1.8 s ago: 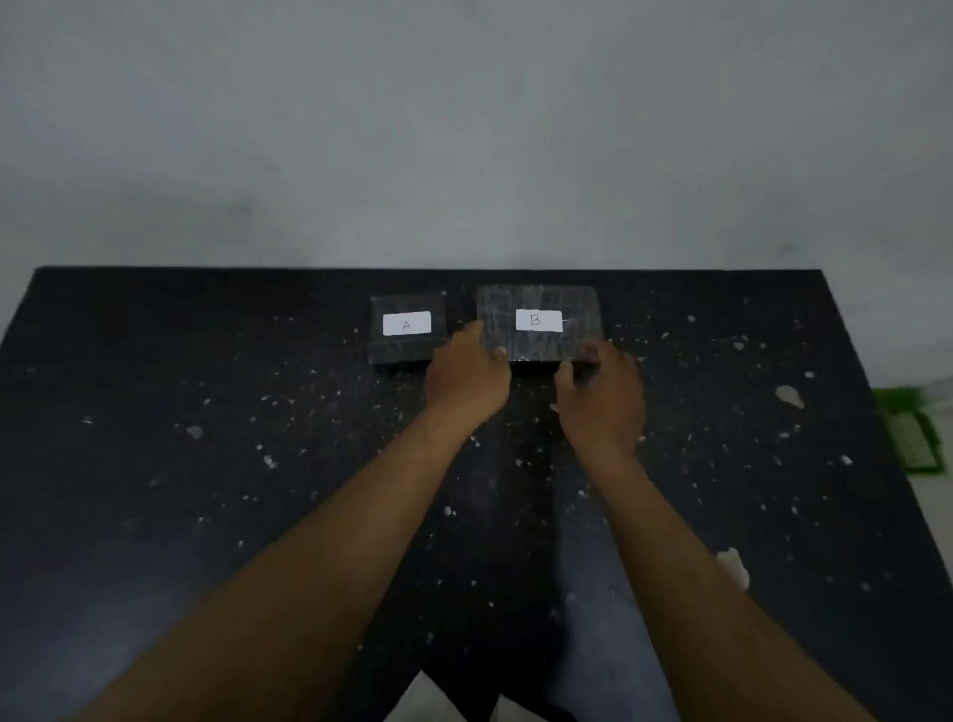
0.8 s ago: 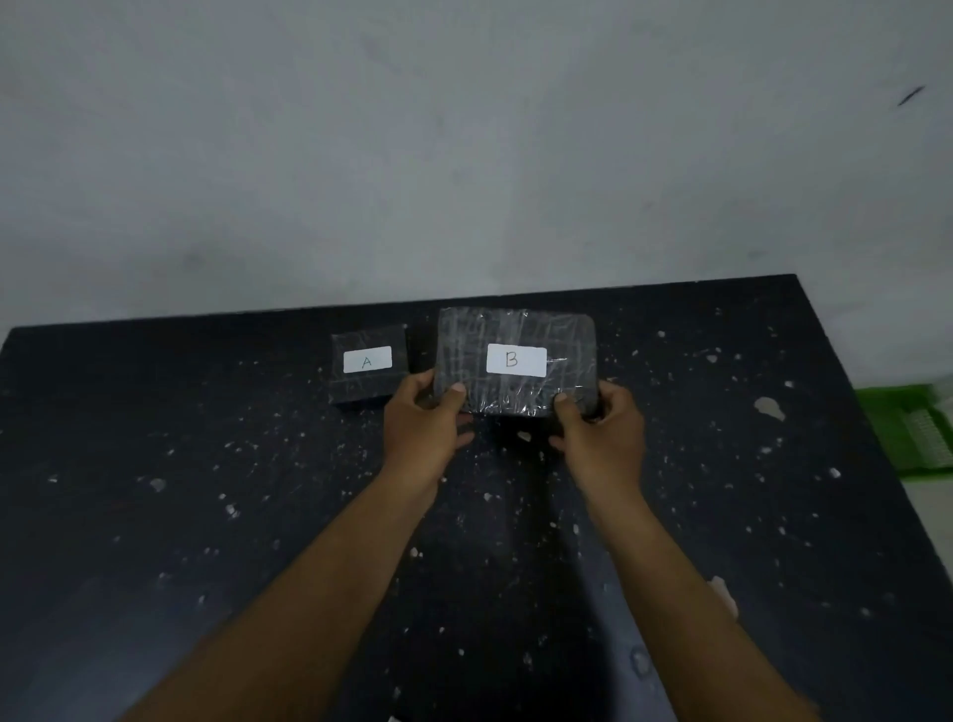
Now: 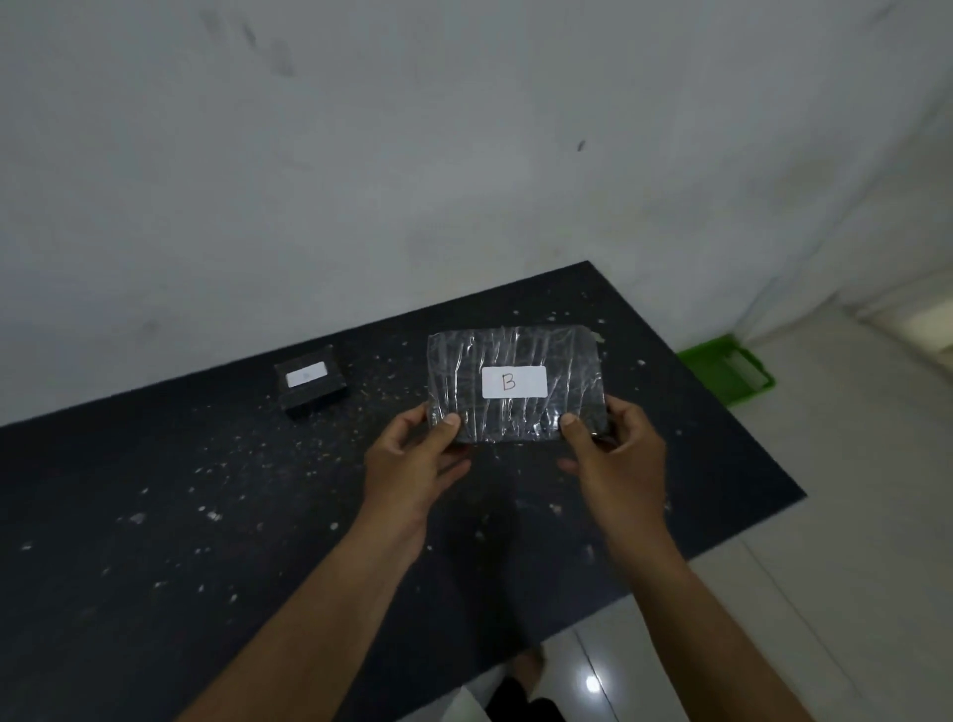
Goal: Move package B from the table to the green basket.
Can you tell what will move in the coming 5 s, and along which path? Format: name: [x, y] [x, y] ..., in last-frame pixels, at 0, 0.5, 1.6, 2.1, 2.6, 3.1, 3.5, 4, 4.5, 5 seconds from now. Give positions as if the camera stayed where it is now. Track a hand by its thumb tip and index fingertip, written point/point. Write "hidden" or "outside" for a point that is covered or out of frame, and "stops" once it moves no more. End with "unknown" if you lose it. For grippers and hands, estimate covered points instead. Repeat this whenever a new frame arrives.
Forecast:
large black wrapped package labeled B: [515, 384] [784, 401] outside [918, 275] [888, 266] [852, 265] [784, 310] [742, 360] [721, 363] [708, 366]
left hand: [456, 418]/[449, 405] [714, 420]/[690, 402] [916, 336]/[878, 333] [880, 284]/[856, 282] [866, 277]/[840, 282] [841, 282]/[820, 288] [776, 324]/[762, 332] [739, 375]/[731, 381] [711, 375]/[712, 375] [701, 379]/[694, 386]
right hand: [568, 418]/[584, 399] [840, 453]/[861, 439] outside outside outside [921, 247]/[904, 244] [837, 279]/[825, 279] [777, 332]/[770, 333] [749, 351]/[744, 350] [741, 360]/[737, 359]

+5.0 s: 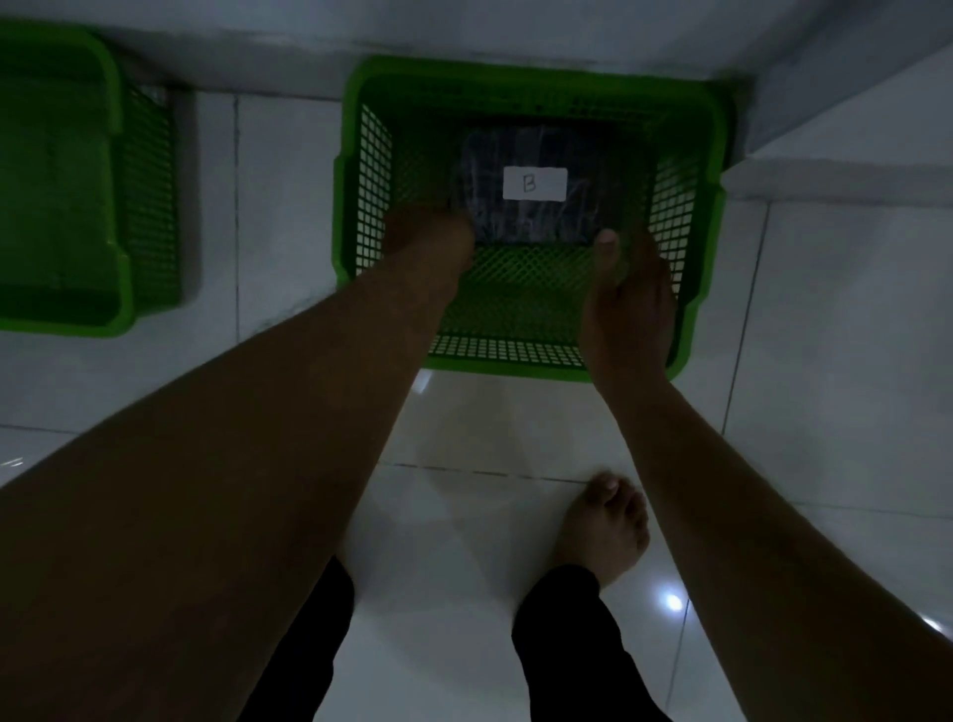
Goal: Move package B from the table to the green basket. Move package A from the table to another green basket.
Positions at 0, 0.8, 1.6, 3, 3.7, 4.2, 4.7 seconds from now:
left hand: [466, 219]/[452, 225] [498, 321]/[508, 231] unknown
right hand: [614, 236]/[643, 219] [579, 281]/[601, 255] unknown

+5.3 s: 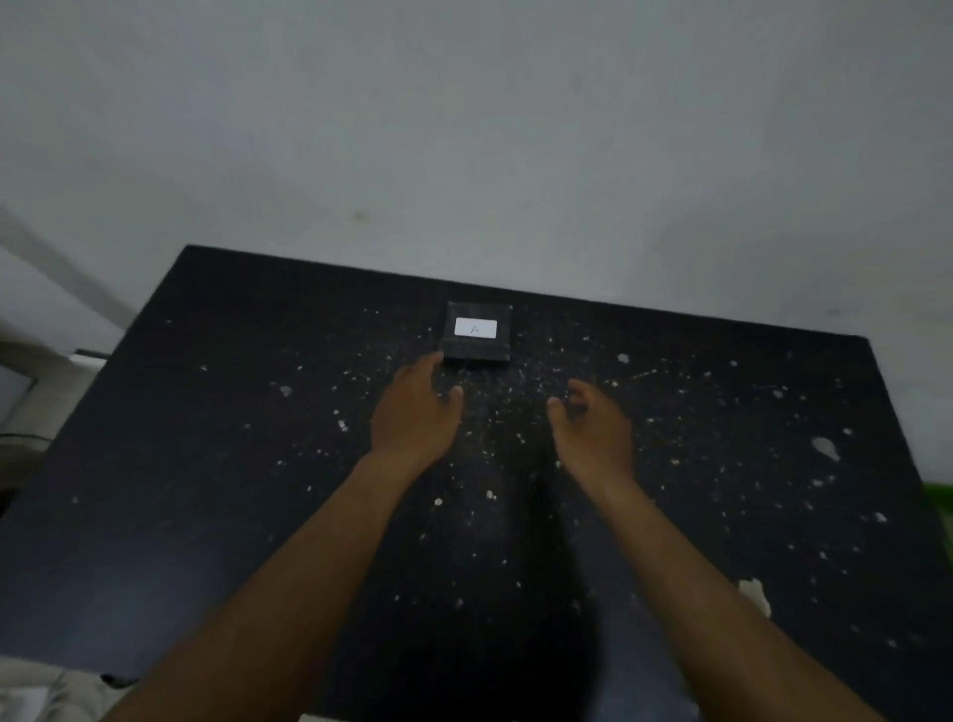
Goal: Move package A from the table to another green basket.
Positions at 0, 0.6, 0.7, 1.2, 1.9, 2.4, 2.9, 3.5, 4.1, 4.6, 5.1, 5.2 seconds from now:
small black box package labeled A: [476, 332] [476, 332] [475, 331] [538, 342] [877, 573] outside outside outside outside [928, 500] [781, 501] [764, 499]
left hand: [457, 386]/[439, 353] [433, 368]/[442, 341] [433, 368]/[441, 337] [483, 379]/[476, 331] [786, 571]/[783, 476] outside outside outside outside [922, 510]/[879, 481] [770, 520]/[743, 501] [755, 520]/[728, 501]
right hand: [553, 399]/[569, 383] [503, 340]/[506, 339] [501, 346]/[504, 342] [568, 366]/[571, 360] [930, 641]/[923, 614] outside outside outside outside outside/[949, 511] [802, 516]/[795, 513] [786, 515]/[776, 511]

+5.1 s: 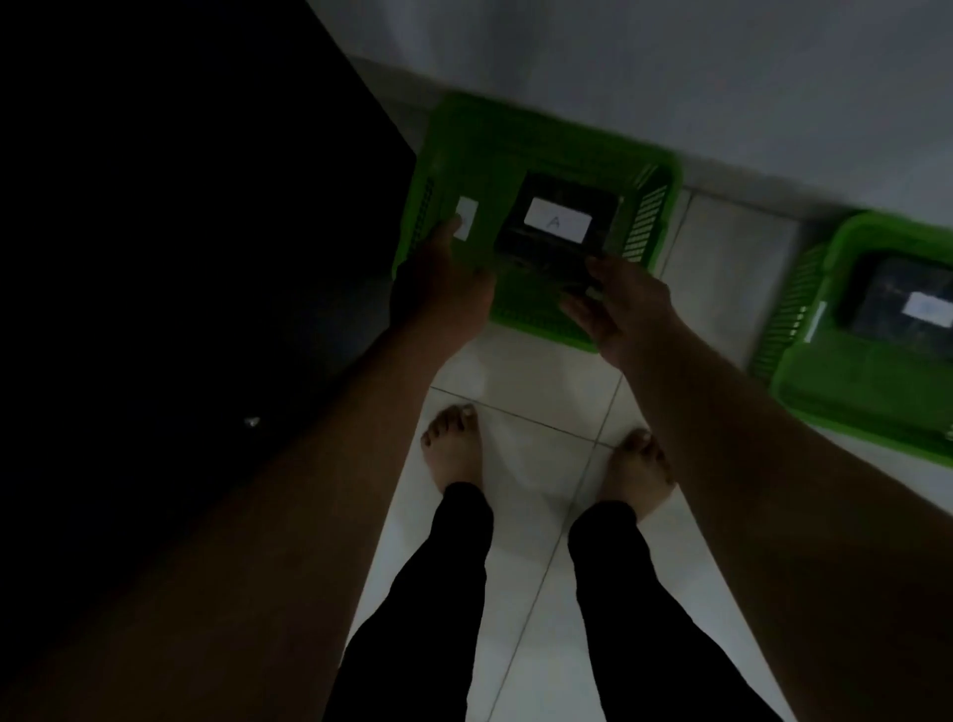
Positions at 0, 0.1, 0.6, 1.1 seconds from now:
small black box package labeled A: [557, 228] [547, 225] [529, 198] [530, 193]
left hand: [485, 266]/[459, 215] [482, 264]/[458, 216] [465, 419]/[474, 429] [475, 452]/[474, 460]
right hand: [583, 270]/[583, 263] [571, 264]/[573, 257] [549, 222]/[553, 219] [561, 221]/[556, 222]

